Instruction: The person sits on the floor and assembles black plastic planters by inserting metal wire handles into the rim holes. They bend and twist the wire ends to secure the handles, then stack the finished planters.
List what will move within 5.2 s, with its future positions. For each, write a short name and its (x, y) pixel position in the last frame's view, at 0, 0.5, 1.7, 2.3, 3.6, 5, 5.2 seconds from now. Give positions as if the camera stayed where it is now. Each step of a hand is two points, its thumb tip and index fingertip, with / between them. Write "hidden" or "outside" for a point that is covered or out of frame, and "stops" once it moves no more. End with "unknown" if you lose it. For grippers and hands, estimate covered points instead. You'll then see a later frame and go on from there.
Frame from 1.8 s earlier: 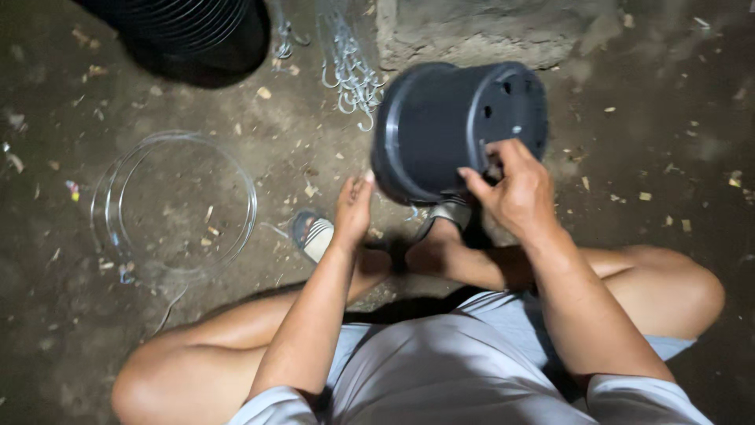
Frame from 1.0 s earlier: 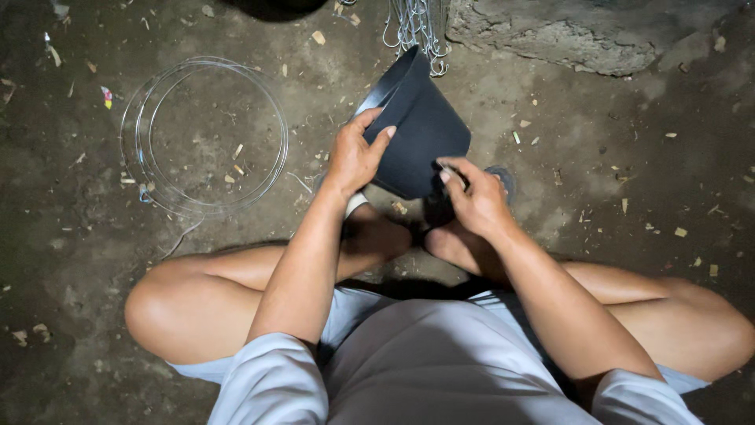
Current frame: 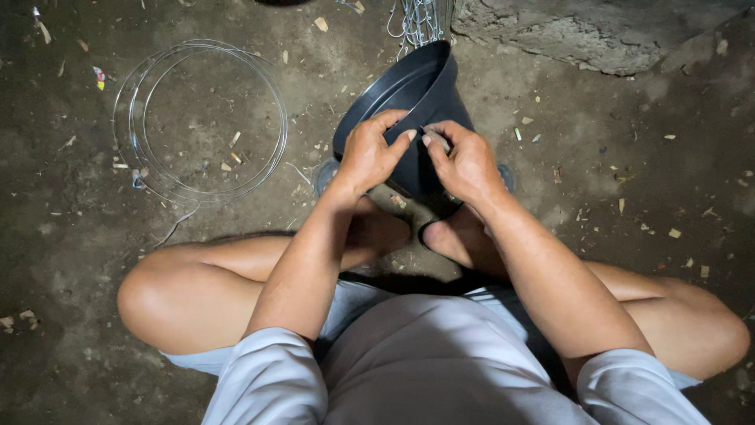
black plastic planter pot: (405, 116) (403, 113) (417, 115) (455, 95) (457, 112) stops
small metal piercing tool: (436, 138) (426, 144) (491, 133) (535, 121) (477, 152) hidden hidden
left hand: (411, 133)/(408, 114) (421, 140)/(414, 114) (460, 162)/(458, 132) (418, 186)/(434, 171) (450, 131)/(438, 112) (460, 143)/(460, 122) (464, 146)/(465, 127)
right hand: (428, 141)/(430, 130) (433, 143)/(440, 143) (473, 137)/(495, 119) (546, 116)/(539, 107) (469, 151)/(469, 137) (473, 154)/(478, 149) (472, 150)/(480, 145)

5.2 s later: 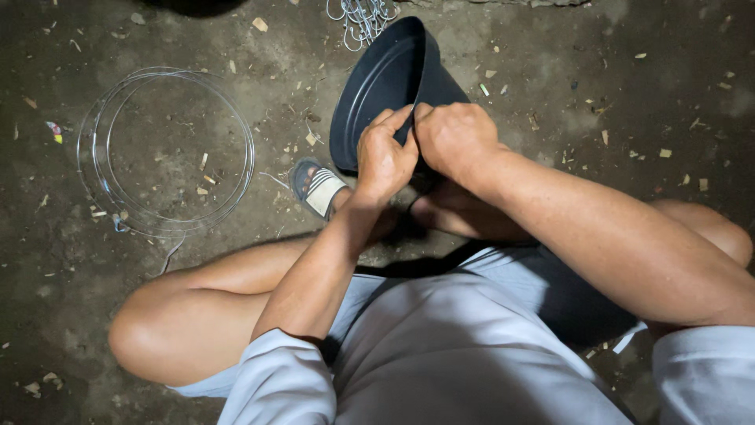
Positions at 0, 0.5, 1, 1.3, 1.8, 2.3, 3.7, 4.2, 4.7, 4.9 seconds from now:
black plastic planter pot: (396, 97) (418, 102) (404, 108) (383, 92) (368, 80) (370, 75) (367, 102) (367, 99) stops
small metal piercing tool: hidden hidden (482, 108) (482, 68) (465, 105) hidden (432, 131) (408, 134) (395, 130) hidden
left hand: (417, 127)/(413, 107) (441, 142)/(448, 121) (444, 152)/(444, 130) (318, 121)/(290, 103) (323, 130)/(314, 127) (380, 160)/(381, 150) (383, 124)/(378, 111) (384, 126)/(376, 111) (386, 129)/(383, 112) (388, 128)/(384, 111)
right hand: (427, 129)/(435, 121) (461, 149)/(466, 144) (462, 116)/(486, 93) (461, 74)/(459, 71) (449, 104)/(445, 95) (455, 144)/(455, 139) (428, 135)/(422, 121) (399, 137)/(400, 125) (398, 136)/(404, 131) (400, 135)/(408, 131)

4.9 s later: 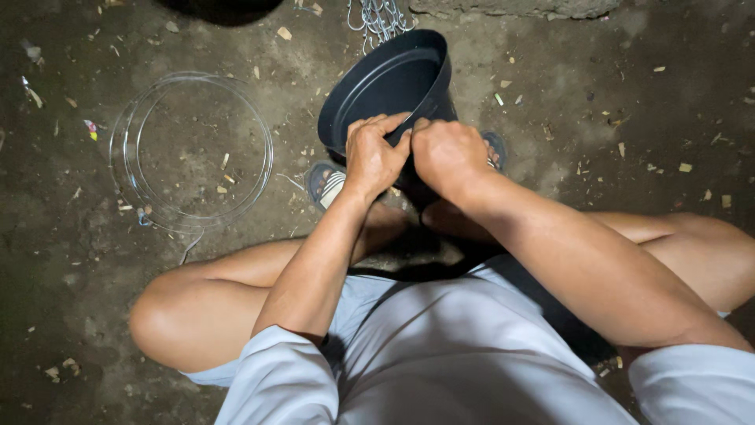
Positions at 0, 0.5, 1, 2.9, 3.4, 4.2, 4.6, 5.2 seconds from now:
black plastic planter pot: (389, 100) (392, 99) (402, 106) (393, 64) (389, 61) (379, 84) (383, 104) (307, 33)
left hand: (411, 132)/(408, 116) (412, 139)/(420, 116) (423, 143)/(428, 123) (410, 92)/(406, 67) (411, 94)/(408, 67) (418, 123)/(416, 98) (417, 134)/(414, 115) (357, 108)/(359, 100)
right hand: (422, 140)/(430, 137) (418, 144)/(423, 140) (444, 152)/(454, 151) outside outside (392, 184)/(369, 176) (435, 249)/(397, 234) (575, 230)/(567, 182)

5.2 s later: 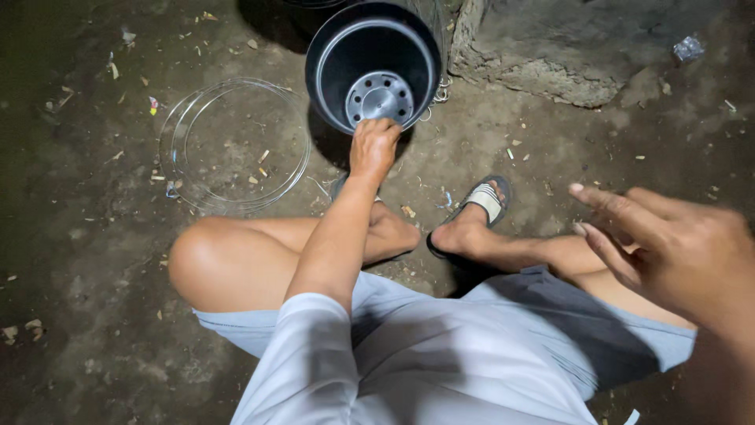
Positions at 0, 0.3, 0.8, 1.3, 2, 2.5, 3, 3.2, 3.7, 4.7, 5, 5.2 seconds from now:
black plastic planter pot: (374, 71) (366, 80) (358, 89) stops
wire hanger with hook: hidden hidden hidden hidden hidden hidden hidden hidden hidden (418, 91) (423, 109) (429, 109)
left hand: (397, 137)/(400, 132) (379, 138)/(383, 132) (373, 106)/(363, 59) (205, 163)/(162, 148) (261, 191)/(242, 140) (304, 170)/(281, 138) (292, 169)/(278, 152) (294, 171)/(280, 154) (292, 170)/(278, 157) stops
right hand: (582, 236)/(578, 194) (583, 255)/(584, 223) (611, 257)/(622, 222) (676, 250)/(683, 201) (705, 250)/(705, 227) (491, 155)/(493, 152) (435, 127)/(432, 119) (431, 121)/(427, 114) (451, 121)/(445, 114) (430, 133)/(431, 135) (446, 138)/(448, 146) (451, 137)/(456, 147)

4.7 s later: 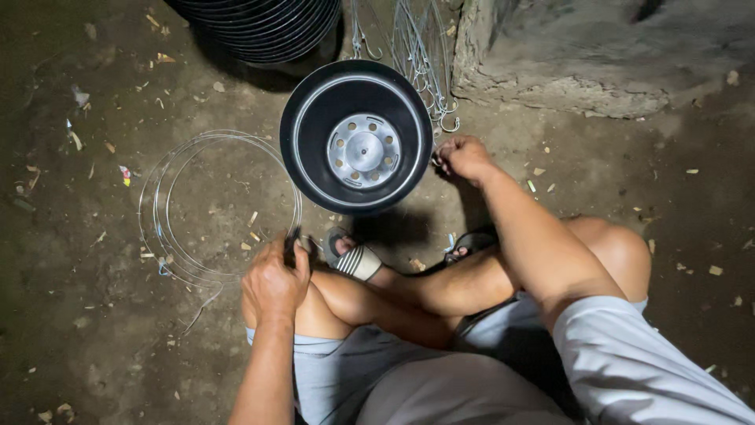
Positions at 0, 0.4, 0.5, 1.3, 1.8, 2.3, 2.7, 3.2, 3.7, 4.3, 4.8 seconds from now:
wire hanger with hook: (422, 106) (430, 131) (437, 135) (455, 181) (331, 200) (290, 218) (178, 120) (353, 310) (362, 322) (361, 323) (356, 320)
left hand: (297, 243)/(284, 232) (295, 241)/(282, 229) (292, 241)/(280, 233) (478, 278)/(486, 261) (299, 183)/(311, 168) (148, 162)/(155, 136) (196, 168)/(214, 129) (451, 276)/(454, 264) (453, 271)/(455, 259) (452, 271)/(452, 262) (443, 268)/(447, 263)
right hand: (441, 151)/(442, 153) (460, 159)/(463, 168) (465, 163)/(472, 173) (502, 327)/(498, 329) (449, 301)/(447, 300) (438, 296)/(437, 292) (444, 273)/(441, 250) (483, 238)/(473, 217) (479, 238)/(471, 234) (474, 240)/(469, 241) (468, 240)/(461, 235)

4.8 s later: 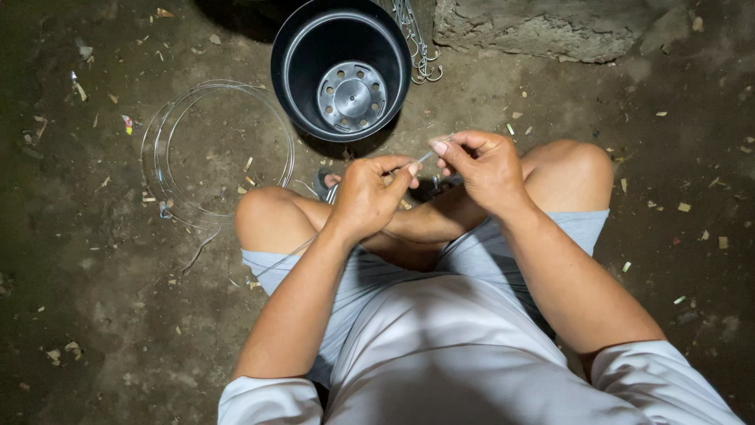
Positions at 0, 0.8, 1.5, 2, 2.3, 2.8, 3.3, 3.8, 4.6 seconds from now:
wire hanger with hook: (333, 224) (329, 230) (328, 232) (325, 231) (325, 228) (327, 242) (342, 245) (308, 229) (330, 136)
left hand: (414, 170)/(420, 168) (409, 174)/(413, 177) (410, 176)/(414, 180) (410, 181)/(414, 177) (412, 183)/(414, 177) (406, 179)/(408, 181) (396, 191)/(395, 189) (348, 217)/(347, 219) (297, 136)/(288, 105)
right hand: (440, 146)/(434, 144) (441, 159)/(435, 144) (430, 161)/(426, 160) (430, 178)/(427, 163) (428, 178)/(426, 169) (419, 178)/(423, 171) (414, 162)/(415, 160) (418, 179)/(410, 144) (408, 158)/(398, 151)

